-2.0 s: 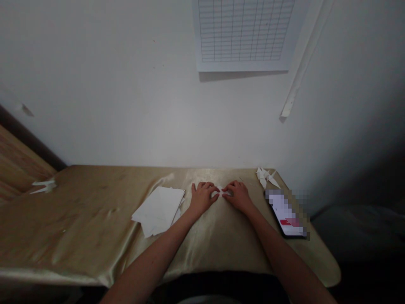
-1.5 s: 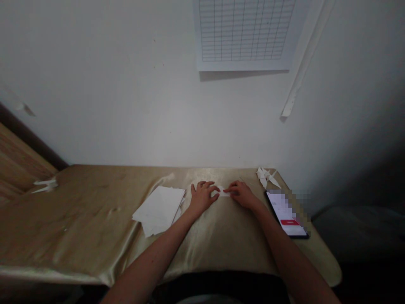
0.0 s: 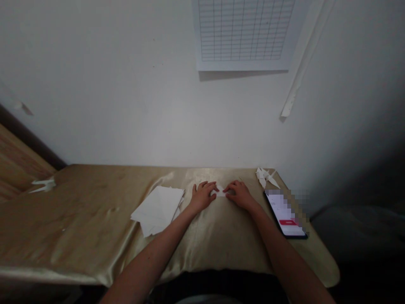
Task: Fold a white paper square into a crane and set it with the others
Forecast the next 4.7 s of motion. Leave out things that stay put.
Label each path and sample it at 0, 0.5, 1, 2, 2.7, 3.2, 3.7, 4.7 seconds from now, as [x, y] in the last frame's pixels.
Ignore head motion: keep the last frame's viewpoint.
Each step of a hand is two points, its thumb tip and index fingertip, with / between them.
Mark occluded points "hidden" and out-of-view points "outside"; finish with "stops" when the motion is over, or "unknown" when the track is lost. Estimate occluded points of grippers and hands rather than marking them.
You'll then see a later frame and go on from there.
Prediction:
left hand: [214, 196]/[218, 192] [214, 196]/[218, 192] [214, 196]/[218, 192] [222, 196]/[219, 191] [217, 196]/[218, 191] [216, 195]/[218, 192] [221, 196]/[219, 192] [214, 196]/[218, 192]

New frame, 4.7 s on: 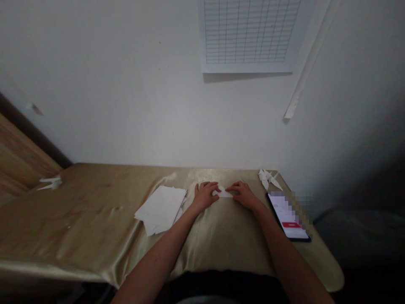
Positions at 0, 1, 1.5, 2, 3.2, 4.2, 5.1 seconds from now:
right hand: [236, 197]/[227, 191] [230, 195]/[227, 193] stops

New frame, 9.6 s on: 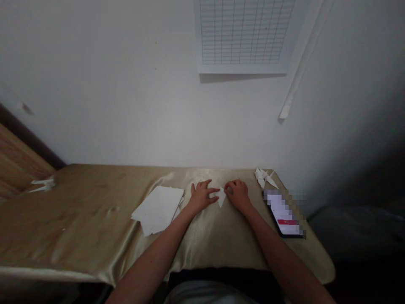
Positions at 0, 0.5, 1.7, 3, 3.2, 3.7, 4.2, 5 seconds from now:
left hand: [218, 199]/[219, 191] [218, 198]/[218, 191] [215, 198]/[217, 192] [215, 202]/[217, 199] [215, 201]/[217, 200] [217, 199]/[218, 199] [217, 195]/[218, 195] [218, 201]/[219, 191]
right hand: [226, 191]/[225, 189] [225, 196]/[221, 190] [224, 193]/[222, 191] [227, 203]/[224, 199] [226, 202]/[225, 200] [224, 201]/[225, 200] [223, 200]/[224, 197] [226, 196]/[222, 191]

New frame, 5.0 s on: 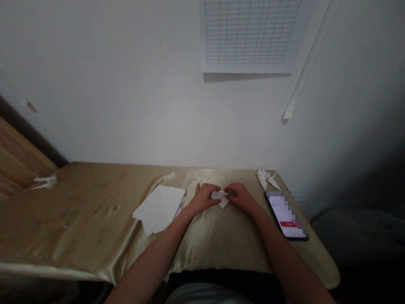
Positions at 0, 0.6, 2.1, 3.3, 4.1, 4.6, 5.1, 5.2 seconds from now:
left hand: [220, 202]/[221, 191] [218, 195]/[220, 190] [219, 193]/[219, 188] [216, 193]/[218, 186] [217, 194]/[219, 187] [223, 203]/[219, 187] [224, 207]/[220, 186] [223, 208]/[220, 186]

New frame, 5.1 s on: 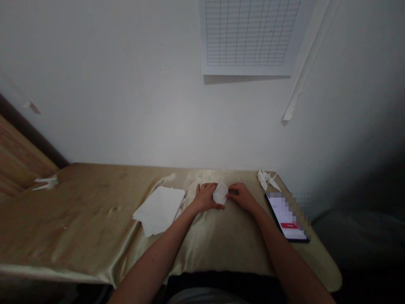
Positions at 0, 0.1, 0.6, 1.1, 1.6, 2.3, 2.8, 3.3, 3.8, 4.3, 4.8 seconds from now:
left hand: [224, 209]/[220, 187] [224, 209]/[220, 187] [223, 210]/[220, 188] [224, 210]/[221, 189] [223, 203]/[220, 190] [219, 187]/[220, 186] [221, 191]/[220, 190] [222, 192]/[222, 191] [219, 187]/[219, 188] [220, 187]/[220, 188] [217, 185]/[218, 185]

